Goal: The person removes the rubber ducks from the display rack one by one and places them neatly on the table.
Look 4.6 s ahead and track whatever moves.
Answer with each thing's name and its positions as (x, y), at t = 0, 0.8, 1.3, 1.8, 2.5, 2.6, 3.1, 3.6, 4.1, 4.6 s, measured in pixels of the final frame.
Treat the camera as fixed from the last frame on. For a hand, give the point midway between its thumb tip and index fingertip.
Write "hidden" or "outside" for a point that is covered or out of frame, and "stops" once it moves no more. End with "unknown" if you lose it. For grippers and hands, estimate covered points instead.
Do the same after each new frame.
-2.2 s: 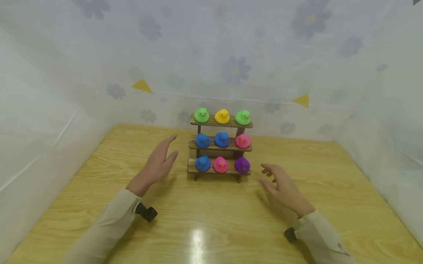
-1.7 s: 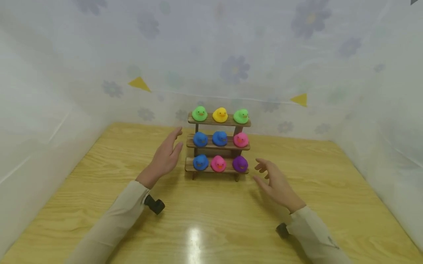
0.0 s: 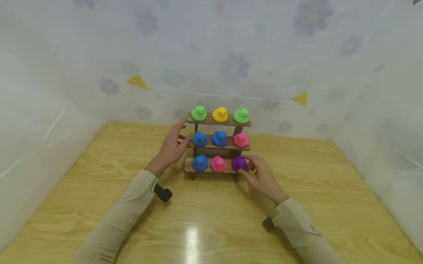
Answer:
purple rubber duck: (240, 164) (240, 164) (243, 163) (255, 158) (264, 155) (264, 155) (264, 157) (265, 158) (262, 155) (261, 156)
right hand: (242, 164) (242, 165) (247, 164) (258, 159) (266, 156) (266, 156) (267, 158) (267, 158) (265, 154) (267, 158)

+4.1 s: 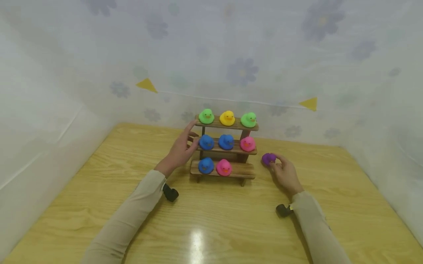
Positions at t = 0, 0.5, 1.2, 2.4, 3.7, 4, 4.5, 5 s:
right hand: (272, 158) (274, 162) (279, 154) (264, 156) (248, 164) (244, 167) (238, 167) (232, 168)

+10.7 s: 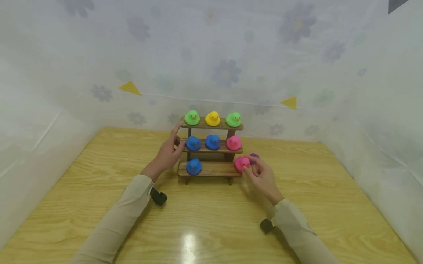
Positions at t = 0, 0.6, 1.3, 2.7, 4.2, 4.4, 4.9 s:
pink rubber duck: (243, 164) (257, 157) (268, 156) (265, 159) stops
right hand: (246, 163) (261, 157) (272, 155) (270, 158) (252, 157) (245, 159) (225, 166)

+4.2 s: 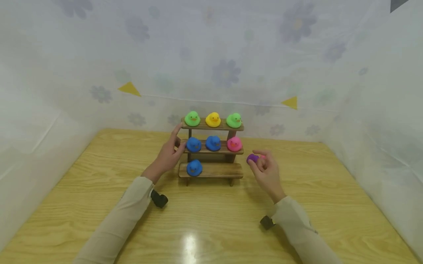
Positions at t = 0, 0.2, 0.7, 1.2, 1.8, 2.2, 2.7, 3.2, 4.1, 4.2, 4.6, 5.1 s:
right hand: (253, 158) (245, 160) (226, 167) (220, 169) (216, 167) (212, 166) (203, 166) (199, 165) (195, 167) (195, 167) (198, 167) (202, 167)

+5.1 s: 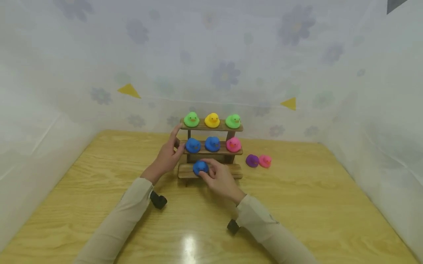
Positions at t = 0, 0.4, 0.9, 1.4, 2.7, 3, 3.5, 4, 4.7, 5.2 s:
blue rubber duck: (201, 169) (206, 168) (216, 166) (225, 166) (235, 162) (238, 163) (240, 165) (250, 157) (264, 151) (274, 152)
right hand: (201, 167) (207, 167) (217, 166) (228, 167) (238, 162) (240, 163) (243, 164) (252, 155) (267, 150) (277, 150)

